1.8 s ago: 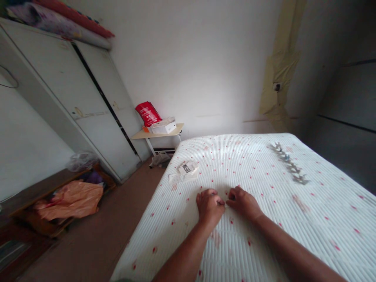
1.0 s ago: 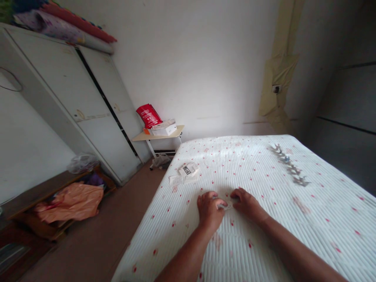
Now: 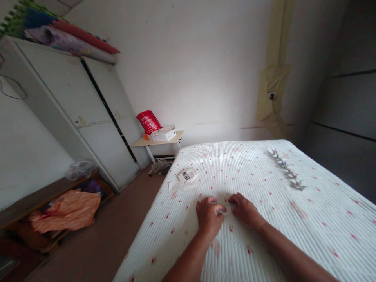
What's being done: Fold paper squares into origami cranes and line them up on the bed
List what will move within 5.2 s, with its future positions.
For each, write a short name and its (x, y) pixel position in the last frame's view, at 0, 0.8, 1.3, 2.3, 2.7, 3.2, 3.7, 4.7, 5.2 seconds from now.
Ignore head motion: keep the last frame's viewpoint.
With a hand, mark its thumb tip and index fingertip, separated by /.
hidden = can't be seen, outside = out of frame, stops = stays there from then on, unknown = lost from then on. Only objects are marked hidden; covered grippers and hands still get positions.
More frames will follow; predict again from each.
small white folded paper: (225, 211) (225, 211) (225, 212) (230, 201) (235, 200) (232, 203) (233, 205) (230, 205) (229, 204)
left hand: (220, 214)/(225, 211) (219, 215)/(226, 212) (224, 217)/(226, 211) (228, 199)/(232, 202) (234, 203)/(234, 199) (233, 208)/(231, 197) (234, 213)/(234, 198) (231, 211)/(232, 197) (231, 210)/(231, 197)
right hand: (238, 208)/(229, 204) (236, 209)/(227, 205) (236, 209)/(226, 208) (233, 197)/(234, 203) (236, 193)/(238, 199) (233, 196)/(233, 200) (233, 198)/(232, 200) (232, 198)/(231, 201) (231, 202)/(229, 204)

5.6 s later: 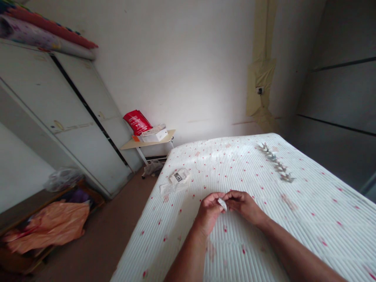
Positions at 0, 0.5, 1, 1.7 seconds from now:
left hand: (224, 208)/(224, 196) (221, 201)/(222, 196) (221, 200)/(220, 195) (221, 203)/(218, 200)

